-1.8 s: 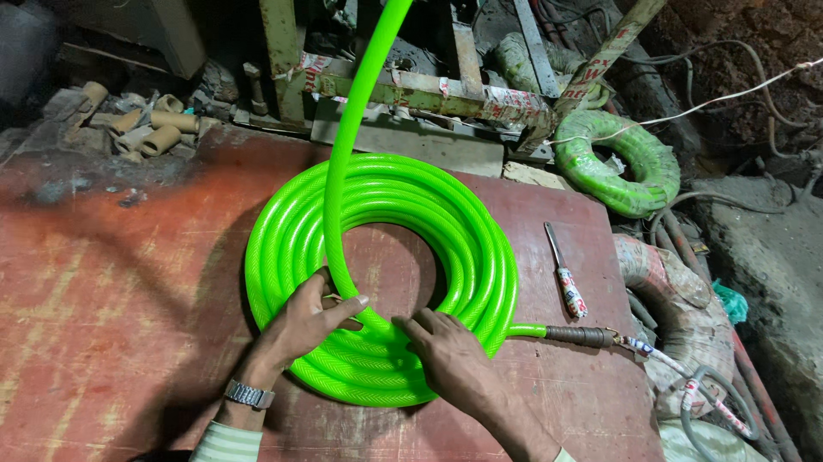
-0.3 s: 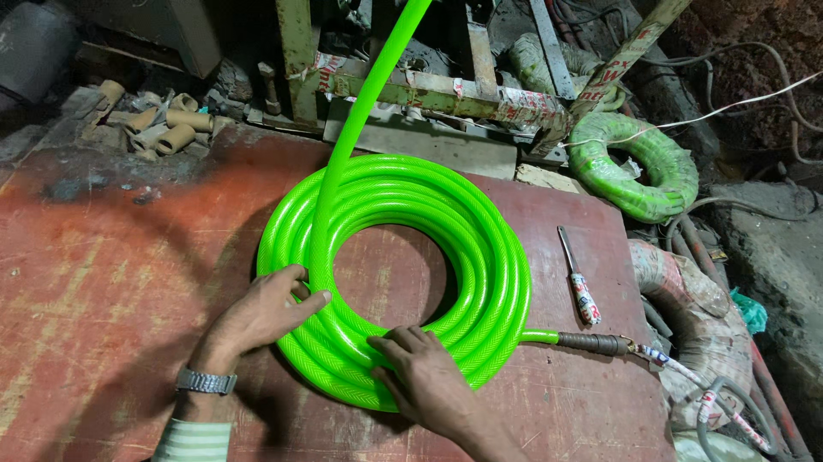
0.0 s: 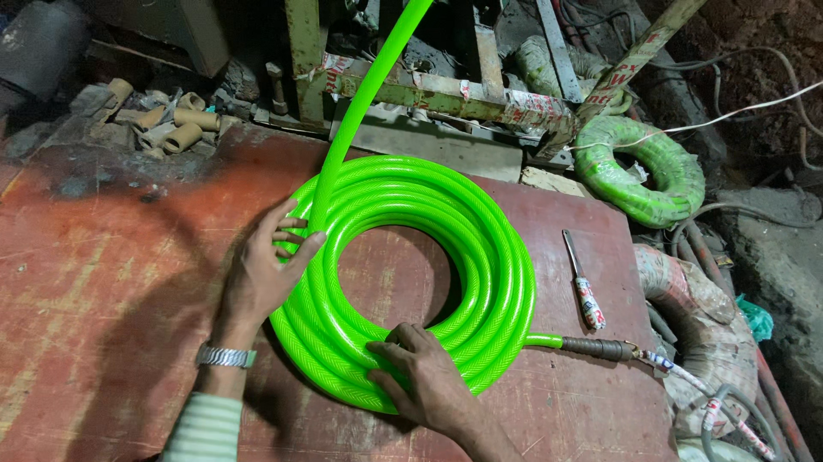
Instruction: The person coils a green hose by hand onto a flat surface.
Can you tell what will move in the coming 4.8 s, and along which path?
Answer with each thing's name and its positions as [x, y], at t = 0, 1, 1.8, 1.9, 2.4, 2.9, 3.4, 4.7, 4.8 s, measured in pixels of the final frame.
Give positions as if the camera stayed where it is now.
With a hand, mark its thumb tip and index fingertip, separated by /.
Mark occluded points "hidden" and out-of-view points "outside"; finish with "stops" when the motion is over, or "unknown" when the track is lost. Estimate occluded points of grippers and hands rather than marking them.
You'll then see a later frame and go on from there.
left hand: [321, 241]/[298, 205] [315, 247]/[307, 216] [311, 248]/[304, 217] [311, 248]/[304, 218] [316, 255]/[325, 215] [314, 255]/[325, 218] [319, 258]/[330, 226] stops
right hand: [370, 372]/[367, 349] [342, 359]/[344, 333] [345, 356]/[343, 330] [345, 356]/[344, 329] [468, 48]/[477, 45] [562, 63]/[551, 38] [587, 158]/[592, 160] [533, 225]/[543, 217] [530, 226]/[542, 219]

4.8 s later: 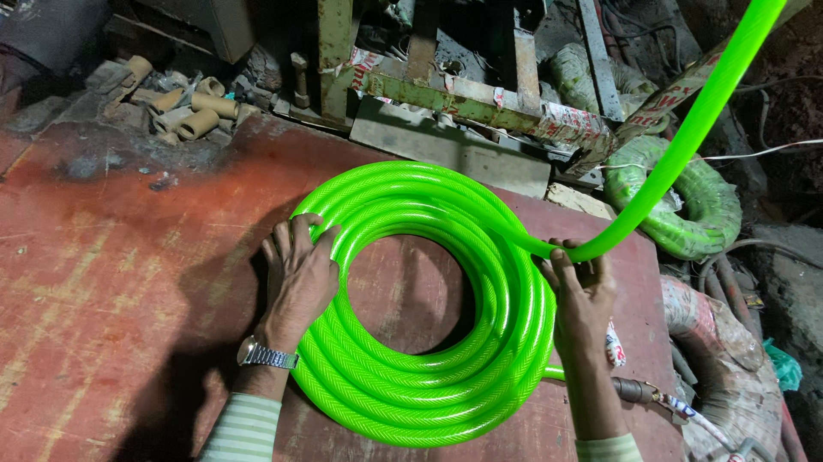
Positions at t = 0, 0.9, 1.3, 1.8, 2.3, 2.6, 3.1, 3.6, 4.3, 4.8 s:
left hand: [324, 267]/[336, 234] [325, 267]/[341, 235] [324, 265]/[338, 231] [322, 267]/[336, 229] [307, 250]/[320, 209] [290, 247]/[312, 206] [321, 263]/[337, 236] [320, 262]/[335, 229] [405, 269]/[391, 209] [390, 297]/[389, 263]
right hand: [557, 254]/[570, 247] [527, 263]/[542, 250] [507, 269]/[512, 256] [500, 283]/[501, 272] [501, 287]/[501, 281] [502, 288]/[502, 281] [505, 286]/[503, 281] [499, 290]/[502, 276] [503, 284]/[502, 277] [505, 283]/[503, 276]

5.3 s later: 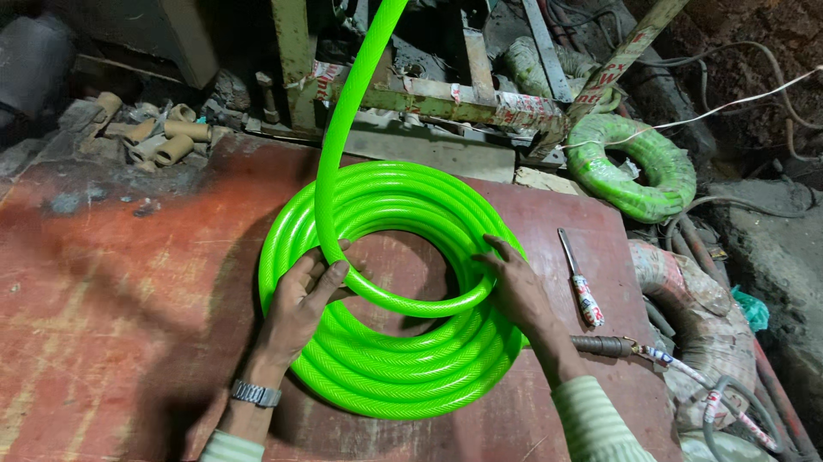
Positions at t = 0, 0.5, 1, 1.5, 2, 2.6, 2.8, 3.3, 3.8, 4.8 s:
left hand: [343, 266]/[346, 244] [343, 273]/[344, 258] [317, 255]/[302, 214] [325, 265]/[302, 212] [328, 269]/[320, 226] [324, 269]/[312, 234] [319, 271]/[312, 239] [325, 278]/[310, 242] [323, 279]/[327, 243] [326, 281]/[333, 244]
right hand: [485, 281]/[474, 262] [409, 336]/[392, 297] [434, 360]/[401, 324] [447, 371]/[411, 343] [435, 372]/[408, 347] [378, 360]/[373, 343] [379, 365]/[372, 347] [377, 364]/[370, 342] [416, 84]/[434, 67] [594, 165]/[583, 155]

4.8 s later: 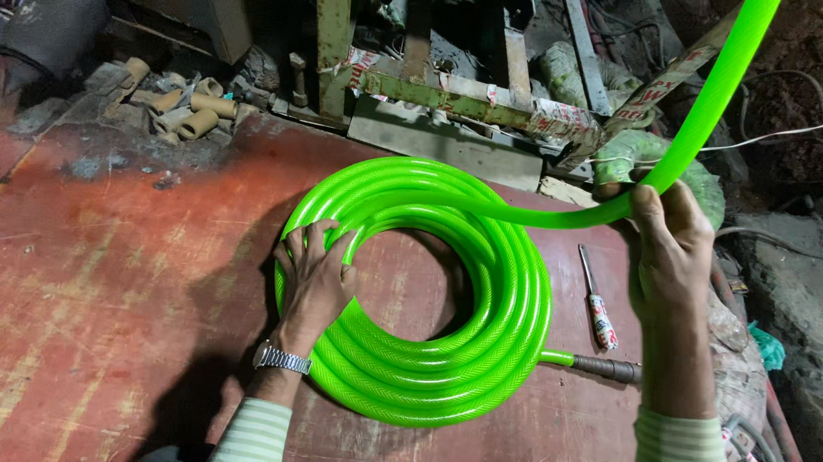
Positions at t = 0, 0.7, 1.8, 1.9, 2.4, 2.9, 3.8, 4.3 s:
left hand: [344, 273]/[355, 237] [340, 270]/[347, 237] [338, 271]/[346, 235] [338, 270]/[347, 236] [343, 276]/[349, 240] [338, 278]/[348, 238] [357, 299]/[349, 256] [351, 301]/[342, 251]
right hand: [649, 186]/[636, 173] [566, 214]/[575, 208] [522, 251]/[531, 245] [518, 254]/[529, 248] [499, 264]/[517, 251] [497, 280]/[511, 262] [498, 284]/[499, 274] [500, 292]/[499, 272]

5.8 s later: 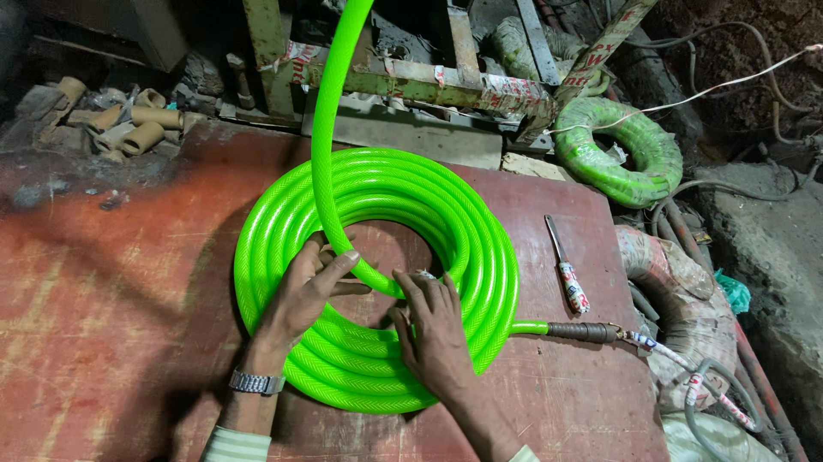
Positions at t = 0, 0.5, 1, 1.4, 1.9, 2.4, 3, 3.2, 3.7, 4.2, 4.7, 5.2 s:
bright green hose: [378, 186] [376, 187] [378, 187] [377, 187] [375, 187] [376, 186] [377, 188] [375, 188] [371, 182] [359, 180] [360, 188] [374, 188]
left hand: [353, 256]/[353, 242] [305, 232]/[296, 194] [277, 219]/[274, 202] [301, 228]/[286, 203] [306, 235]/[285, 205] [315, 248]/[294, 216] [318, 267]/[304, 238] [320, 268]/[302, 243] [319, 268]/[319, 227] [318, 270]/[320, 233] [317, 274]/[327, 238] [321, 270]/[323, 241]
right hand: [395, 311]/[397, 272] [411, 340]/[385, 290] [407, 330]/[372, 292] [429, 340]/[397, 302] [434, 347]/[402, 308] [419, 339]/[403, 320] [401, 339]/[400, 333] [398, 340]/[397, 332] [434, 142]/[431, 113] outside [608, 160]/[584, 152] [536, 198]/[543, 187]

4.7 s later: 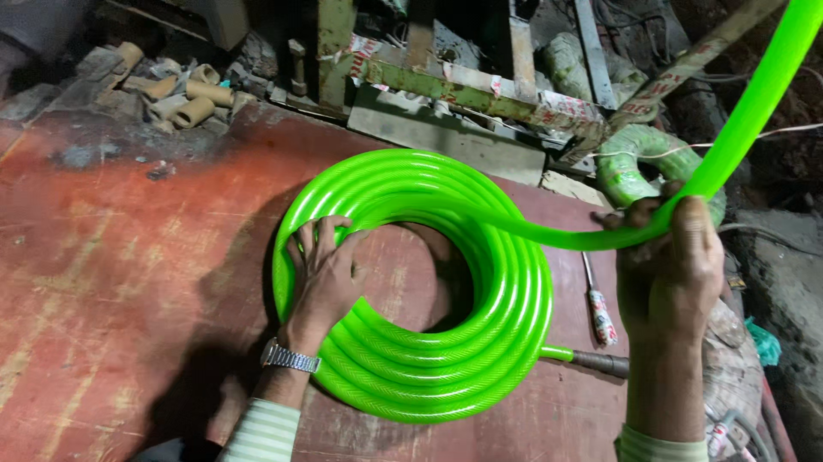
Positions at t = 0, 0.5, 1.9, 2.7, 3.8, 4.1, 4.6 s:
left hand: [353, 271]/[367, 236] [356, 267]/[361, 238] [353, 275]/[358, 235] [351, 277]/[358, 236] [356, 260]/[354, 225] [370, 300]/[358, 248] [367, 301]/[355, 245]
right hand: [691, 200]/[662, 187] [592, 225]/[599, 214] [533, 278]/[540, 268] [515, 290]/[523, 283] [489, 312]/[492, 295] [488, 313]/[491, 302] [487, 318]/[488, 301]

